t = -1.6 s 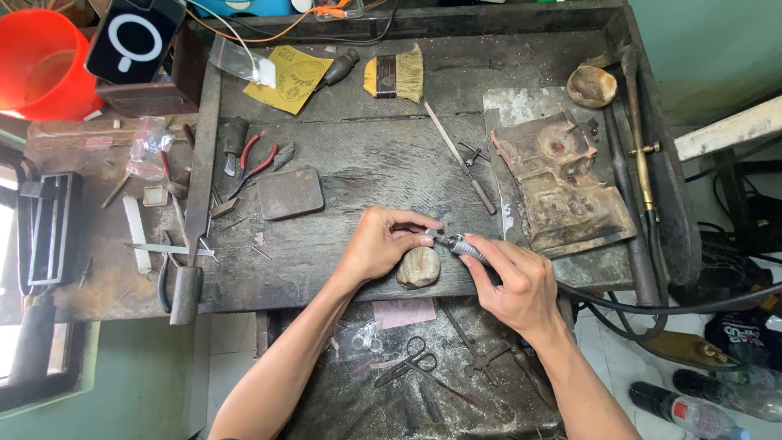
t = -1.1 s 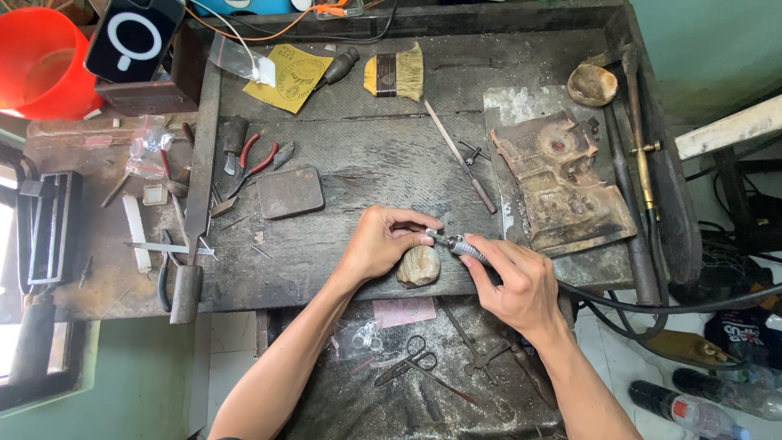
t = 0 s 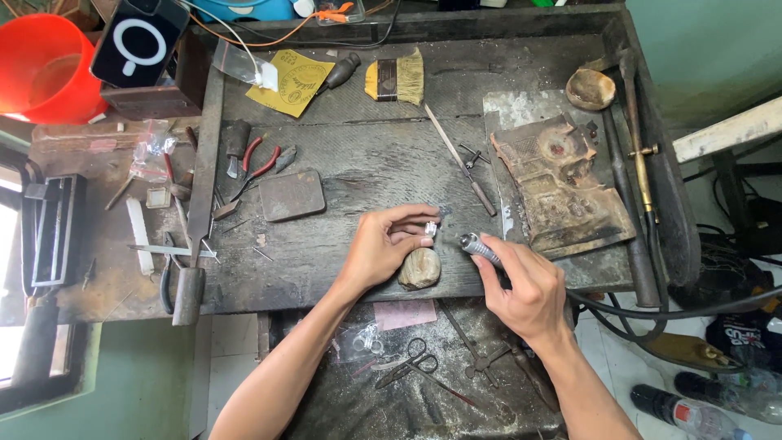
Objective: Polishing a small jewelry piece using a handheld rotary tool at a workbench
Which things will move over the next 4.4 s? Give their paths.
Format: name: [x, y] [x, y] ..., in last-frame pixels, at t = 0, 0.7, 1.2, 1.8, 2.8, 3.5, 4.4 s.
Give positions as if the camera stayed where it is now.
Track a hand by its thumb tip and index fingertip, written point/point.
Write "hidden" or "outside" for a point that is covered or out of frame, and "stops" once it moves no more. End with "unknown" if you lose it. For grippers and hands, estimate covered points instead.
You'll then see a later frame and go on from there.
left hand: [435, 242]/[438, 210] [431, 240]/[432, 212] [432, 240]/[433, 224] [430, 241]/[433, 226] stops

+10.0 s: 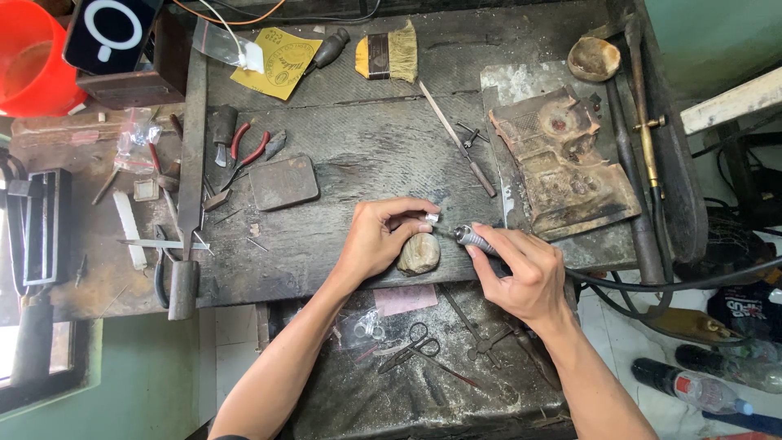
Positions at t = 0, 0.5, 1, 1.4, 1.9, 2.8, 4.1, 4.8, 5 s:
left hand: [430, 225]/[436, 210] [429, 225]/[434, 207] [430, 224]/[434, 202] [430, 226]/[420, 214] [431, 226]/[432, 192] [432, 227]/[435, 207] stops

